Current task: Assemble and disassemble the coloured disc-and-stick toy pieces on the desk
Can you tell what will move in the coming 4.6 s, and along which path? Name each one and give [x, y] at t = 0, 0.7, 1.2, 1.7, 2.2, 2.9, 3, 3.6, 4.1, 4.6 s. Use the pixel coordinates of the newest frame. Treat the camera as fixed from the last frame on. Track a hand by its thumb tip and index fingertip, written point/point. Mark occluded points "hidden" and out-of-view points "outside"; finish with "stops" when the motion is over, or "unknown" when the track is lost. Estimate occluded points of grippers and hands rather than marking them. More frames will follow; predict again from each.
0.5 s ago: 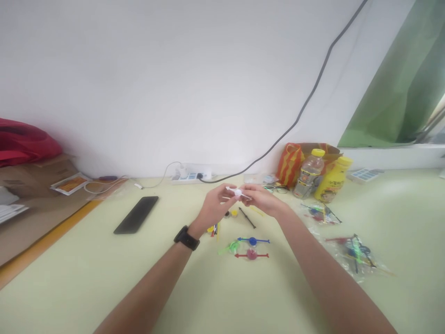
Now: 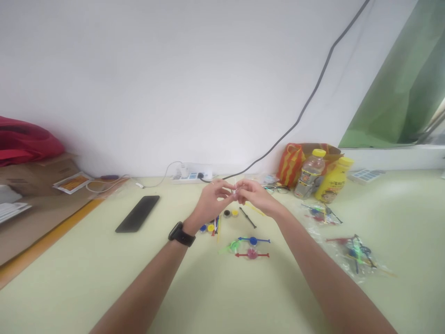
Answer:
white toy disc: [234, 192] [235, 226] [230, 222] [225, 218] stops
white toy stick: [236, 188] hidden hidden [258, 218] [258, 218] [258, 218] [258, 218] [256, 220] [254, 222] hidden
blue toy disc: [252, 241] [252, 241] [254, 241] [244, 211] [236, 198] [236, 212] [237, 214] [236, 223] [233, 218] hidden
blue toy stick: [254, 240] [254, 240] [255, 240] [247, 217] [237, 199] [257, 203] [260, 207] [260, 215] [255, 220] [253, 223]
left hand: [239, 196]/[237, 191] [238, 230]/[238, 229] [231, 224]/[230, 215] [233, 210]/[234, 205] [242, 202]/[242, 200] [242, 216]/[241, 215] [243, 218]/[243, 219] [239, 228]/[240, 226] [236, 221]/[238, 216] [235, 219]/[238, 215]
right hand: [237, 194]/[236, 192] [252, 205]/[250, 203] [251, 244]/[249, 236] [249, 220]/[246, 216] [241, 201]/[239, 197] [248, 204]/[248, 201] [252, 209]/[251, 204] [249, 217]/[253, 203] [250, 217]/[244, 209] [244, 234]/[241, 226]

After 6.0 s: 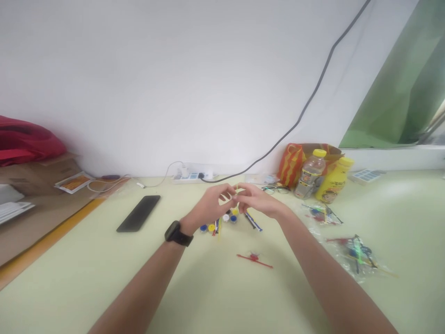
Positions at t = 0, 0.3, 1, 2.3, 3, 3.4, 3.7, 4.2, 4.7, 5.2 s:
green toy disc: [234, 194] [234, 198] [232, 199] hidden [225, 225] stops
green toy stick: [236, 189] [235, 193] [248, 192] hidden hidden [258, 226] stops
red toy disc: [254, 257] [254, 257] [254, 257] [254, 257] [242, 223] [237, 203] [236, 201] [235, 198] [238, 193] [233, 194]
red toy stick: [254, 261] [254, 261] [254, 261] [255, 258] [244, 229] [236, 206] [236, 204] [235, 202] [241, 198] [235, 194]
left hand: [238, 200]/[238, 199] [238, 200]/[238, 200] [238, 205]/[235, 206] [225, 228]/[231, 219] [230, 219]/[232, 218] [234, 209]/[233, 215] [236, 206]/[233, 212] [236, 205]/[232, 210] [236, 201]/[235, 207] [234, 197]/[233, 196]
right hand: [231, 199]/[232, 196] [237, 201]/[232, 194] [241, 196]/[236, 195] [257, 268]/[252, 252] [250, 230]/[245, 233] [240, 211]/[239, 210] [237, 208]/[238, 208] [235, 205]/[235, 204] [238, 199]/[232, 188] [232, 192]/[228, 186]

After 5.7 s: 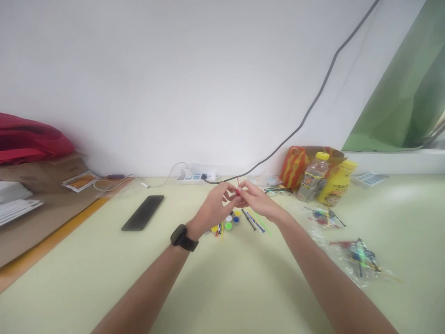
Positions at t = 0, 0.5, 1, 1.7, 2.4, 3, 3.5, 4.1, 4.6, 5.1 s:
green toy stick: [261, 222] [261, 222] [261, 222] [261, 222] [261, 228] [259, 230] hidden hidden hidden [258, 232]
red toy disc: [237, 193] [237, 194] [236, 195] [236, 212] [237, 229] stops
red toy stick: [239, 188] [237, 194] [252, 211] [271, 228] [262, 234] [259, 233] [257, 231] [252, 229] stops
left hand: [241, 198]/[239, 194] [238, 195]/[242, 192] [242, 199]/[242, 200] [239, 216]/[237, 218] [239, 230]/[244, 220] [229, 230]/[239, 215] [227, 231]/[238, 216] [233, 229]/[237, 217] [234, 224]/[238, 217] [240, 227]/[241, 221]
right hand: [236, 188]/[239, 194] [240, 196]/[238, 190] [239, 194]/[237, 194] [245, 210]/[247, 211] [253, 230]/[250, 215] [260, 238]/[245, 214] [262, 240]/[244, 213] [255, 238]/[243, 215] [249, 232]/[243, 217] [247, 227]/[246, 220]

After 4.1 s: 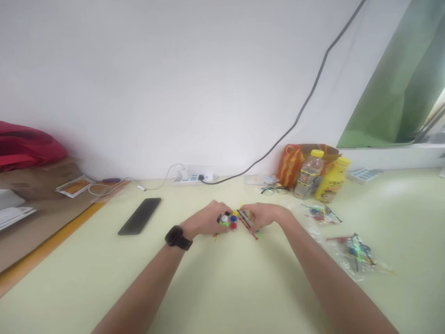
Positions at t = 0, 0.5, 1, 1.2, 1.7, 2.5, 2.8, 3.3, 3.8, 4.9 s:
green toy stick: hidden hidden [254, 231] [253, 230] [250, 229] [248, 226] [244, 224] [243, 225] [242, 225] hidden
red toy stick: [250, 228] [249, 229] [249, 229] [248, 229] [247, 230] [246, 232] [239, 231] [239, 232] [238, 233] [240, 229]
left hand: [231, 230]/[235, 217] [231, 225]/[235, 217] [237, 227]/[238, 221] [237, 227]/[238, 221] [238, 227]/[240, 222] [225, 221]/[234, 215] [224, 220]/[232, 214] [228, 220]/[231, 213] [230, 231]/[233, 217] [241, 246]/[243, 208]
right hand: [253, 237]/[240, 215] [246, 231]/[241, 217] [245, 227]/[243, 219] [244, 226]/[244, 219] [241, 226]/[242, 218] [260, 229]/[250, 224] [257, 229]/[248, 224] [249, 226]/[244, 223] [247, 227]/[243, 221] [244, 224]/[239, 216]

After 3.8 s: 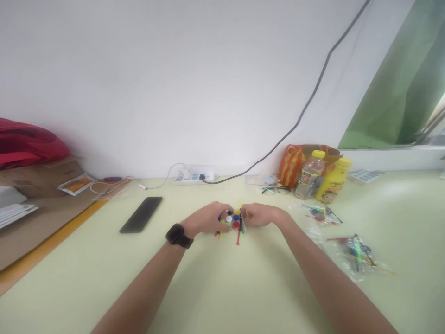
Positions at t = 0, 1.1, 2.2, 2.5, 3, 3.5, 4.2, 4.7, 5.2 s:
left hand: [231, 230]/[234, 216] [242, 245]/[244, 208] [244, 242]/[245, 219] [244, 241]/[244, 219] [242, 239]/[244, 217] [238, 231]/[241, 214] [237, 230]/[239, 223] stops

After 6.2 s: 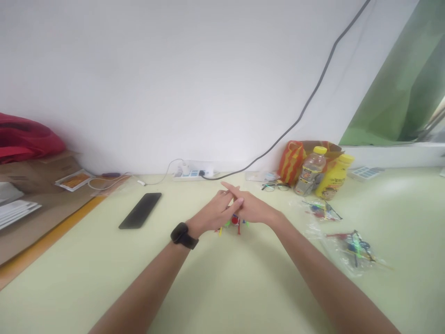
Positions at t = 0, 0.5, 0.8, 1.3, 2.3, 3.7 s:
left hand: [242, 200]/[244, 200] [243, 195]/[245, 184] [245, 196]/[251, 194] [230, 180]/[249, 197] [236, 173]/[240, 179] [242, 198]/[238, 213]
right hand: [237, 212]/[224, 183] [217, 230]/[206, 196] [221, 235]/[211, 198] [217, 249]/[203, 190] [206, 211]/[214, 219] [218, 236]/[211, 221]

